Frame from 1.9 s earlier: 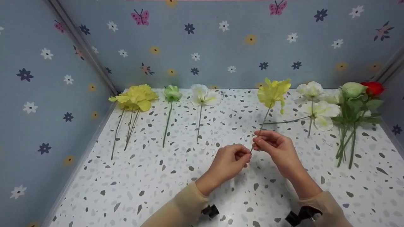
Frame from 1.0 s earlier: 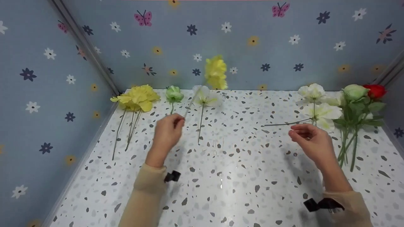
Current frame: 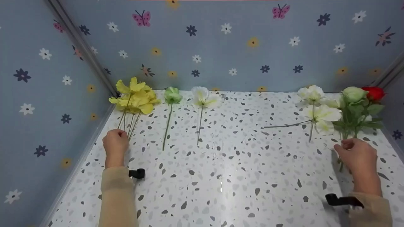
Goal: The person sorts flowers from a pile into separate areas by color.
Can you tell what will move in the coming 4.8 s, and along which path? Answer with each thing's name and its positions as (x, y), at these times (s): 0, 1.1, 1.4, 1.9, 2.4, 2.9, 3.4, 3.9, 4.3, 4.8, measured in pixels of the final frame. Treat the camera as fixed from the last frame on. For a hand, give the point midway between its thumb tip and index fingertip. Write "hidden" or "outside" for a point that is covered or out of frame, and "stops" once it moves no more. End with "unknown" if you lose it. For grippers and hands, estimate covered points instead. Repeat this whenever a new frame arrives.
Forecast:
white flower: (335, 103) (336, 105) (337, 105) (346, 97) (362, 69) (309, 83) (266, 90) (260, 94) (264, 97) (266, 94)
left hand: (121, 131) (122, 133) (124, 132) (128, 126) (151, 116) (215, 136) (243, 162) (246, 169) (246, 167) (242, 162)
right hand: (335, 141) (341, 144) (341, 145) (344, 132) (323, 122) (265, 135) (246, 148) (246, 145) (246, 146) (248, 144)

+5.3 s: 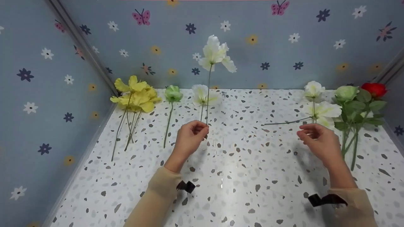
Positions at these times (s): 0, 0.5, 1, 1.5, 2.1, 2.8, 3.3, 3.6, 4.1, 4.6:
white flower: (211, 63) (202, 75) (206, 89) stops
white flower: (314, 96) (314, 96) (313, 96) (313, 95) (327, 83) (274, 93) (276, 96) (274, 97) (273, 99) (271, 103)
left hand: (204, 126) (194, 122) (194, 131) (194, 132) (200, 126) (239, 144) (246, 153) stops
right hand: (293, 127) (310, 128) (310, 122) (307, 120) (304, 116) (259, 129) (252, 133) (251, 133) (252, 132) (249, 135)

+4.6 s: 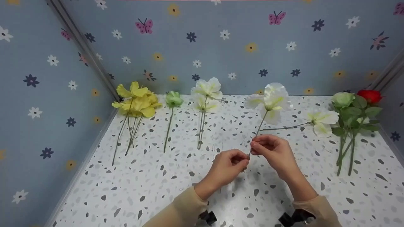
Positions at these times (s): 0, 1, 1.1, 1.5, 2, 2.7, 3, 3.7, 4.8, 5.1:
white flower: (268, 108) (203, 85) (203, 89) (205, 102) (218, 109) stops
pale green rose with leaves: (342, 119) (342, 119) (342, 119) (342, 119) (342, 120) (342, 121) (345, 119) (332, 84) (266, 99) (263, 104)
left hand: (244, 158) (195, 126) (193, 128) (194, 136) (196, 140) (195, 144) (197, 141) (212, 133) (249, 162) (248, 161)
right hand: (248, 140) (324, 132) (333, 136) (338, 142) (335, 145) (339, 145) (345, 141) (313, 118) (249, 139) (249, 139)

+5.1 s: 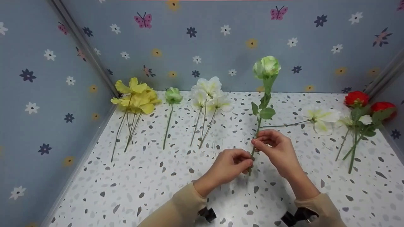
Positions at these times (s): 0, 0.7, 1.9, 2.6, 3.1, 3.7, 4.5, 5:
pale green rose with leaves: (264, 100) (257, 96) (176, 102) (176, 108) (179, 109) stops
red rose with leaves: (371, 125) (371, 125) (371, 125) (369, 125) (372, 124) (379, 116) (266, 94) (265, 97)
left hand: (248, 159) (234, 149) (155, 136) (158, 143) (159, 141) (174, 127) (241, 155) (246, 161)
right hand: (250, 136) (260, 131) (352, 142) (352, 146) (359, 145) (355, 122) (252, 135) (248, 138)

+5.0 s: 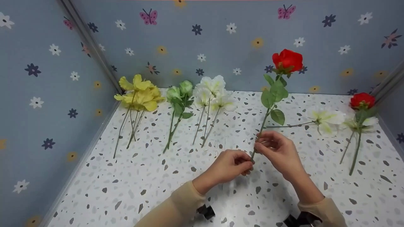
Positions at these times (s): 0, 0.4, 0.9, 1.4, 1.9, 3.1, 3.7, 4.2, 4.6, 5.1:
red rose with leaves: (273, 97) (273, 99) (274, 98) (265, 95) (246, 107) (252, 110) stops
red rose with leaves: (361, 121) (361, 121) (361, 121) (361, 121) (361, 121) (369, 116) (371, 88) (293, 96) (277, 96) (279, 98)
left hand: (249, 162) (250, 165) (250, 163) (240, 151) (231, 146) (239, 147) (228, 127) (242, 143) (254, 154) (254, 155)
right hand: (251, 138) (254, 133) (256, 134) (293, 126) (357, 137) (358, 134) (340, 114) (272, 125) (259, 130) (259, 130)

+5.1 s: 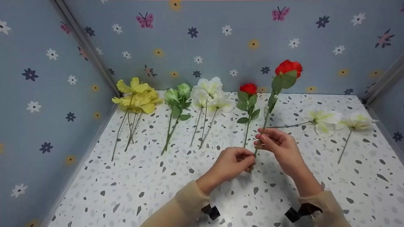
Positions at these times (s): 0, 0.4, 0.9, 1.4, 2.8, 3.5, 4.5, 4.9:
red rose with leaves: (274, 98) (266, 98) (271, 97) (266, 96) (256, 114) stops
white flower: (353, 127) (353, 127) (353, 127) (353, 127) (352, 128) (375, 110) (274, 108) (269, 108)
left hand: (251, 156) (251, 157) (252, 158) (243, 144) (235, 153) (230, 135) (250, 152) (252, 154)
right hand: (255, 131) (253, 132) (254, 133) (266, 129) (342, 142) (344, 128) (254, 135) (253, 134)

